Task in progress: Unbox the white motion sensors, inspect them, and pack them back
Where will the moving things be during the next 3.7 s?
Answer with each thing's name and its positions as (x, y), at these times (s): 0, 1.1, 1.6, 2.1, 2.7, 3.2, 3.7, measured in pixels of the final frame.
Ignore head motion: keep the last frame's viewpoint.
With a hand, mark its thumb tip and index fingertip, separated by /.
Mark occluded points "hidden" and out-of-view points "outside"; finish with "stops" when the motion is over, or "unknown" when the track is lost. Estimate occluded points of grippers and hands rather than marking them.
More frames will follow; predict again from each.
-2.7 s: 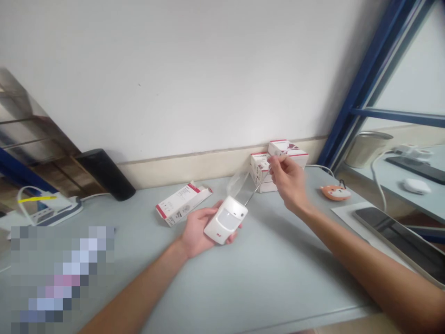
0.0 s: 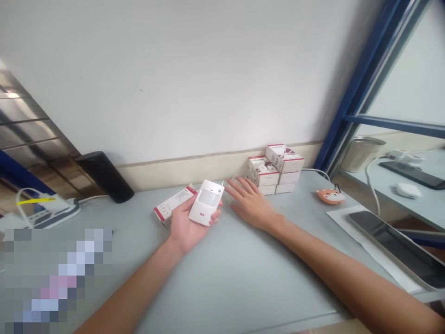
white motion sensor: (206, 203) (219, 213) (217, 213) (216, 212) (212, 208) (221, 213) (220, 212)
clear plastic bag: hidden (251, 177) (243, 180) (246, 182) (238, 184) (230, 186) (229, 187)
left hand: (203, 196)/(215, 192) (210, 210)/(222, 200) (207, 210)/(220, 201) (206, 208)/(218, 200) (205, 206)/(216, 192) (215, 214)/(222, 197) (214, 208)/(217, 187)
right hand: (235, 203)/(224, 189) (268, 161)/(265, 173) (259, 168)/(256, 177) (260, 168)/(259, 177) (249, 173)/(242, 182) (238, 190)/(226, 192) (235, 193)/(227, 198)

